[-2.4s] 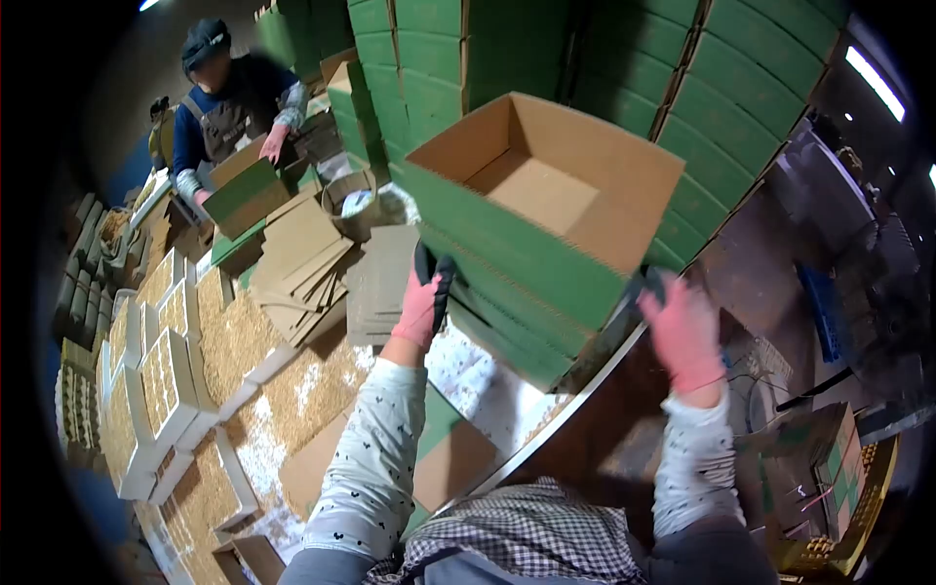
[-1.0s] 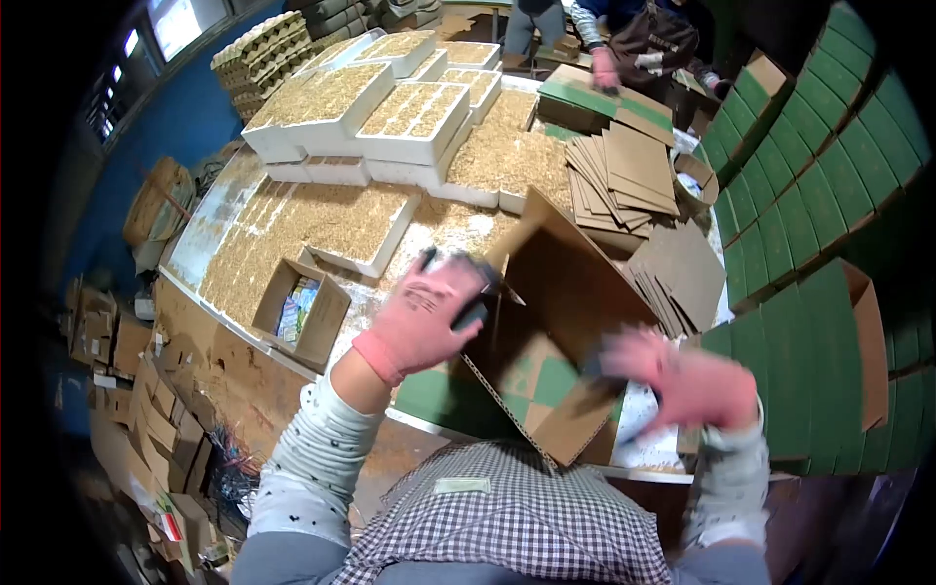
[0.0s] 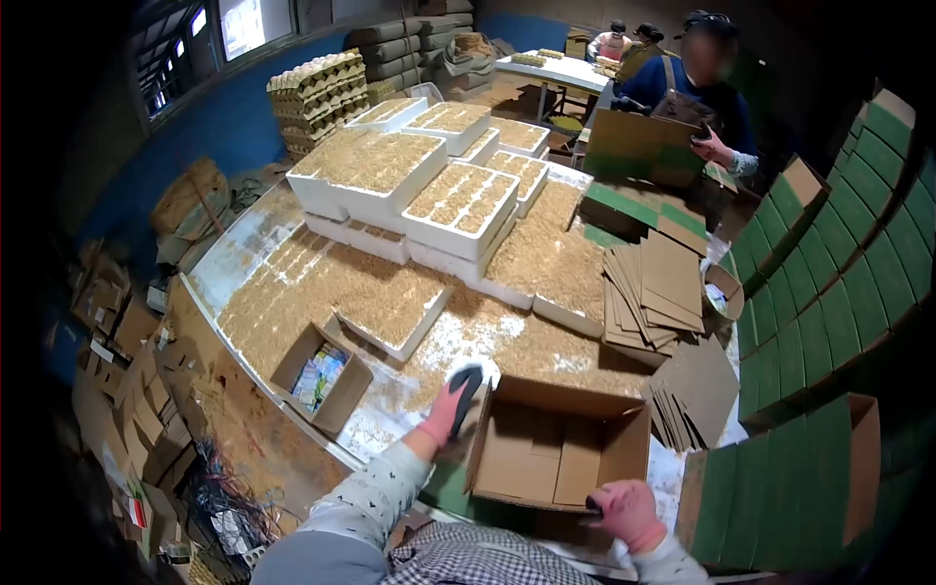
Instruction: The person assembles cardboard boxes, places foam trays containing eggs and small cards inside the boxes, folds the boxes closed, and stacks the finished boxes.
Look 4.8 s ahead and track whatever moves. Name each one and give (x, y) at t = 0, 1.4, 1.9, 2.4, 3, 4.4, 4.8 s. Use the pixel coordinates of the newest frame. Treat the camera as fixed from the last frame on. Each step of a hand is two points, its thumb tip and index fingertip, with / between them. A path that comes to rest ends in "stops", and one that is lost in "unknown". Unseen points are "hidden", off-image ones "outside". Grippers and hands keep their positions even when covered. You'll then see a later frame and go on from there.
green and brown cardboard box: (559, 446) (534, 458) (534, 458) (534, 458) (534, 458) (528, 469) hidden
white foam egg tray with husks: (461, 205) (556, 415) (517, 468) (517, 468) (517, 468) hidden hidden
brown cardboard liner sheet: (699, 386) (699, 386) (699, 386) (685, 377) (547, 432) (522, 471) hidden
left hand: (484, 387)/(477, 370) (476, 438)/(467, 390) (325, 374)/(309, 351) (345, 368)/(336, 340) (497, 491)/(492, 468) (496, 469)/(498, 430) (840, 420)/(841, 391)
right hand: (590, 519)/(605, 502) (601, 472)/(613, 434) (596, 437)/(605, 421) (684, 393)/(700, 383) (571, 500)/(560, 486) (571, 510)/(620, 476) unknown

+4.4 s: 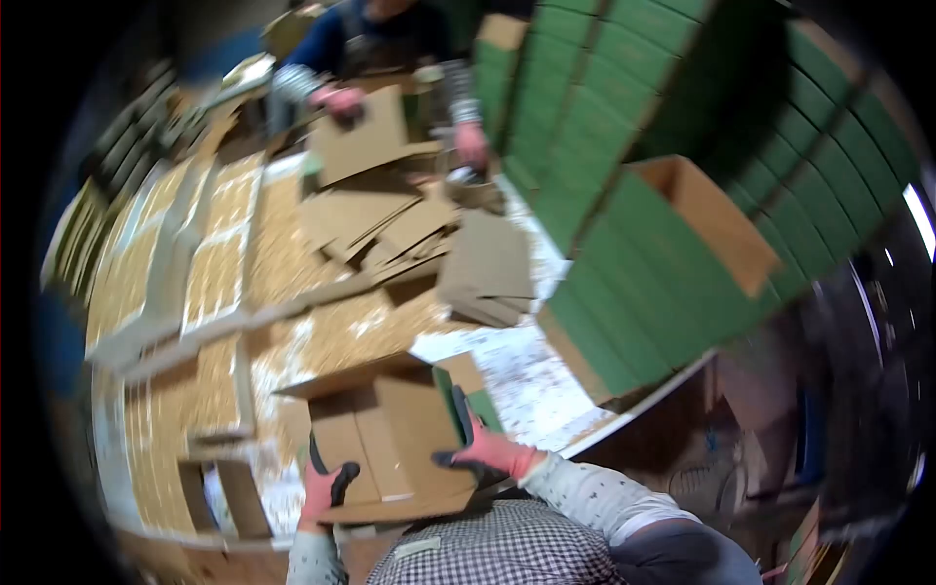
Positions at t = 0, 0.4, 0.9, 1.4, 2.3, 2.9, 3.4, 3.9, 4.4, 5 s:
green and brown cardboard box: (388, 439) (814, 212) (726, 232) (717, 215) stops
green and brown cardboard box: (465, 395) (465, 395) (465, 395) (407, 438) (403, 420) (355, 400) (389, 402) (382, 403) stops
white foam egg tray with husks: (216, 278) (216, 278) (216, 278) (216, 278) (216, 278) (216, 278) (220, 287) (327, 357) (348, 427) (364, 397)
left hand: (360, 460)/(338, 427) (633, 192)/(617, 168) (580, 233)/(575, 216) (372, 399)/(345, 370) (353, 395)/(341, 388) (276, 413)/(294, 399) (231, 305)/(232, 336) (290, 439)/(292, 421) (289, 453)/(259, 435) (201, 493)/(188, 491)
right hand: (445, 446)/(467, 384) (844, 319)/(844, 279) (785, 246)/(784, 236) (561, 406)/(568, 342) (425, 437)/(397, 414) (462, 407)/(468, 375) (451, 449)/(439, 424) (459, 353)/(426, 331) (441, 408)/(434, 381) (406, 333)/(407, 309)

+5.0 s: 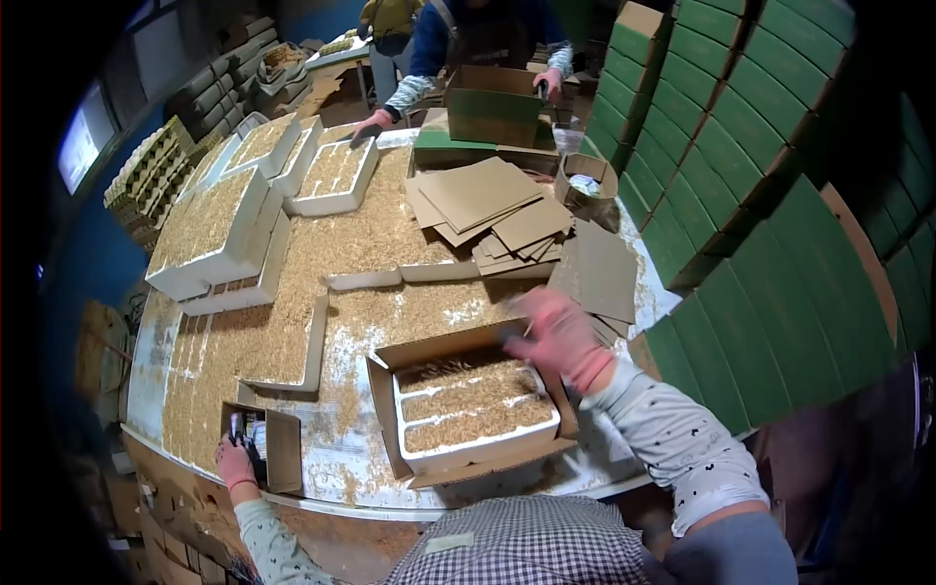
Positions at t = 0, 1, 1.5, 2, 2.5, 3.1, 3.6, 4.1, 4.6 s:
green and brown cardboard box: (471, 405) (471, 405) (471, 405) (476, 384) (667, 368) (874, 240) stops
brown cardboard liner sheet: (603, 271) (461, 414) (473, 403) (477, 396) (630, 379) hidden hidden hidden hidden
small colorful printed card: (238, 429) (522, 372) hidden hidden hidden hidden hidden hidden hidden
left hand: (239, 437)/(225, 432) (476, 453)/(464, 432) (436, 433)/(445, 399) (437, 428)/(398, 380) (537, 339)/(548, 322) (756, 247)/(749, 205) (639, 481)/(641, 439) (719, 562)/(746, 544) outside
right hand: (516, 340)/(521, 315) (526, 435)/(517, 429) (502, 429)/(493, 394) (518, 392)/(516, 383) (727, 439)/(770, 373) (908, 357)/(909, 340) (709, 516)/(712, 506) outside unknown

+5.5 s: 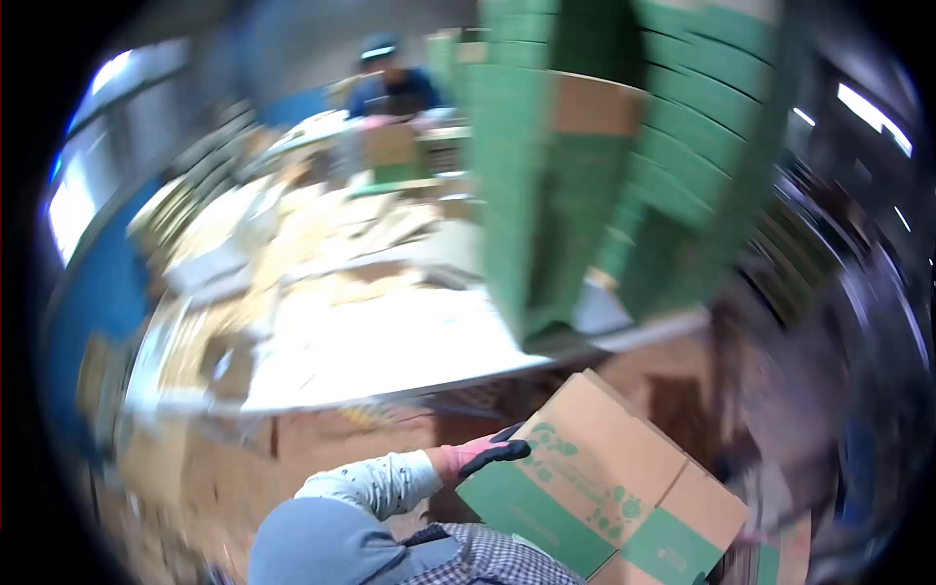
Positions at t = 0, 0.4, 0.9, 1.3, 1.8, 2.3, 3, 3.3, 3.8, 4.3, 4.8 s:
stack of flattened green and brown boxes: (603, 490) (424, 428) (385, 373) (404, 400) stops
green and brown cardboard box: hidden hidden hidden (345, 327) (286, 260) (298, 258) (269, 238) (297, 287) (300, 282) (309, 286) (309, 286)
white foam egg tray with husks: hidden (190, 361) (190, 361) (190, 361) (190, 361) (190, 361) (190, 361) (190, 361) (182, 341) (291, 232) (299, 270)
left hand: (527, 453)/(536, 432) (278, 416)/(296, 413) (268, 317)/(260, 305) (333, 288)/(326, 281) (278, 274)/(277, 250) (267, 248)/(269, 241) (223, 263)/(223, 252) (198, 383)/(185, 388) (170, 370)/(174, 369) (241, 255)/(251, 250) (228, 314)/(220, 307)
right hand: (688, 518)/(669, 510) (474, 397)/(465, 400) (424, 317)/(416, 323) (426, 321)/(431, 324) (322, 219)/(334, 204) (303, 278)/(294, 244) (323, 240)/(324, 233) (318, 285)/(315, 277) (323, 290)/(316, 274) (324, 228)/(327, 214) (305, 253)/(320, 248)

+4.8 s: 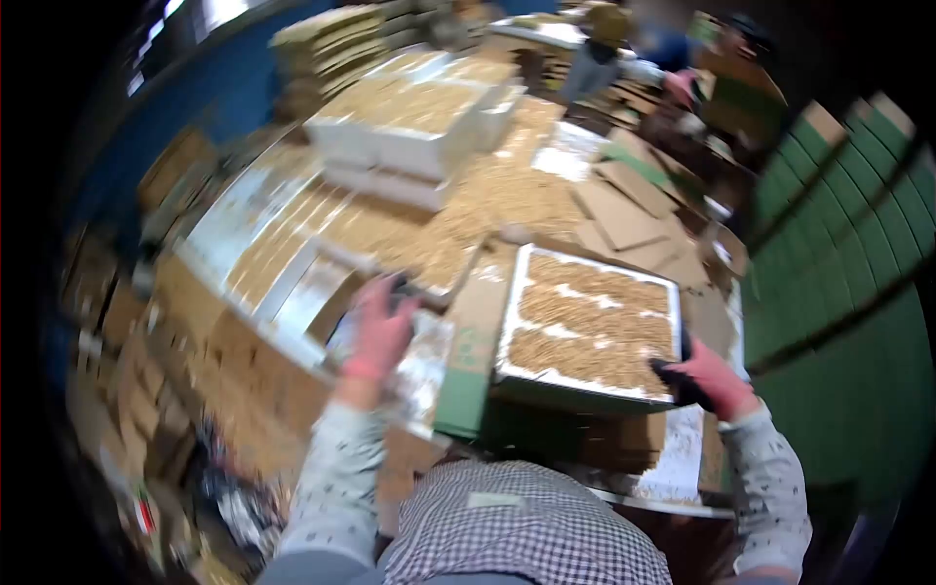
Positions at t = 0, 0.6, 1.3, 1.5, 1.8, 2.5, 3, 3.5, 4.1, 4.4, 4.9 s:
green and brown cardboard box: (585, 358) (585, 358) (585, 358) (585, 358) (585, 358) (580, 337) (786, 418) hidden hidden hidden hidden
green and brown cardboard box: hidden hidden hidden hidden hidden hidden hidden hidden (603, 373) (563, 380) (638, 320)
white foam egg tray with husks: (592, 325) (577, 343) (577, 343) (577, 343) (577, 343) hidden hidden hidden hidden hidden hidden
brown cardboard liner sheet: (710, 329) (710, 329) (710, 329) (708, 325) (758, 220) (580, 345) (772, 414) hidden hidden hidden hidden
small colorful printed card: hidden hidden (319, 313) (314, 293) (640, 377) hidden hidden hidden hidden hidden hidden
left hand: (412, 306)/(396, 276) (360, 349)/(339, 325) (330, 322)/(304, 312) (326, 301)/(298, 290) (578, 334)/(602, 278) (525, 369)/(491, 289) (731, 364)/(731, 342) (886, 324)/(885, 296) (622, 340)/(606, 306) (576, 349)/(551, 314) (638, 348)/(659, 304)
right hand: (657, 359)/(659, 336) (718, 310)/(727, 316) (682, 387)/(704, 349) (698, 366)/(714, 337) (790, 306)/(802, 280) (631, 361)/(632, 354) (814, 480)/(841, 438) unknown

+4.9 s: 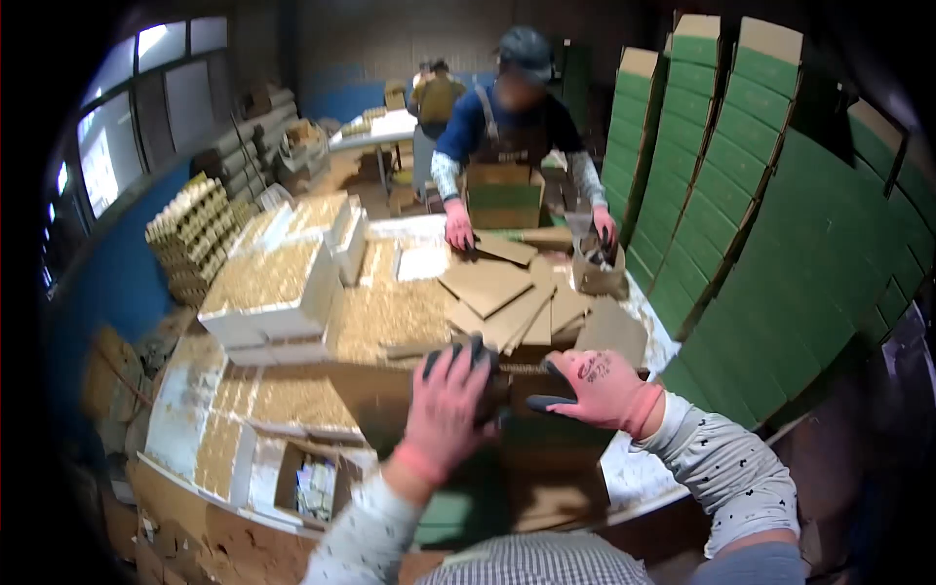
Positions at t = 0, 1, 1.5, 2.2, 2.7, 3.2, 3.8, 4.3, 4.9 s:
green and brown cardboard box: (468, 409) (521, 432) (470, 446) (462, 423) (456, 422) (457, 426) (464, 417) stops
white foam egg tray with husks: (219, 456) (219, 456) (219, 456) (219, 456) (230, 458) (216, 465) (438, 372) (461, 414) (470, 411)
left hand: (498, 421)/(491, 382) (480, 362)/(457, 334) (337, 444)/(338, 426) (223, 488)/(217, 491) (228, 501)/(215, 501) (204, 499)/(205, 493) (344, 399)/(349, 370) (316, 466)/(293, 453) (372, 451)/(360, 417)
right hand: (551, 396)/(565, 360) (570, 376)/(571, 342) (549, 467)/(544, 444) (519, 462)/(502, 433) (506, 464)/(494, 433) (507, 463)/(494, 433) (559, 379)/(538, 361) (525, 419)/(522, 385) (584, 326)/(612, 318)

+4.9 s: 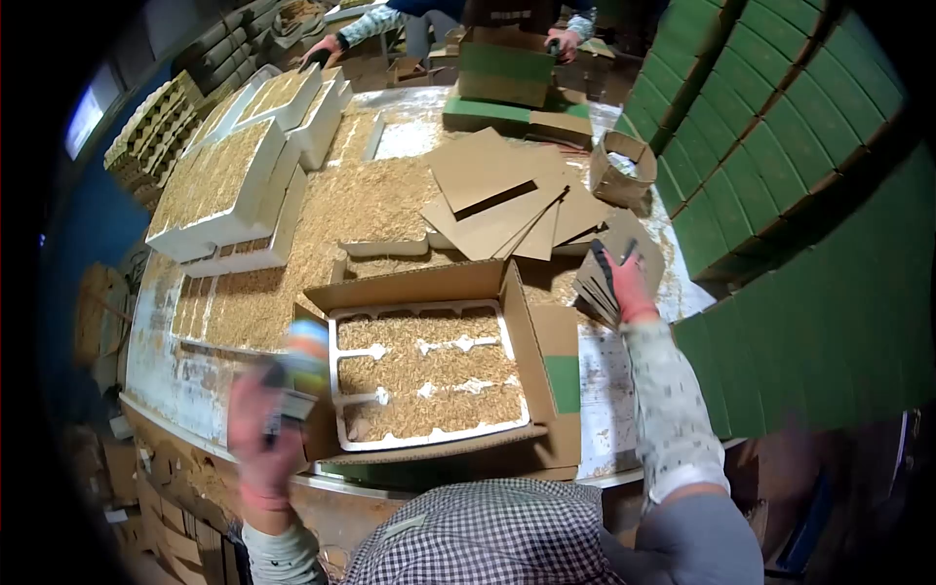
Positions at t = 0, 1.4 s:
green and brown cardboard box: (424, 369) (410, 393)
brown cardboard liner sheet: (626, 260) (416, 417)
left hand: (299, 434)/(280, 391) (362, 433)/(350, 383)
right hand: (599, 256)/(636, 250) (503, 423)/(528, 371)

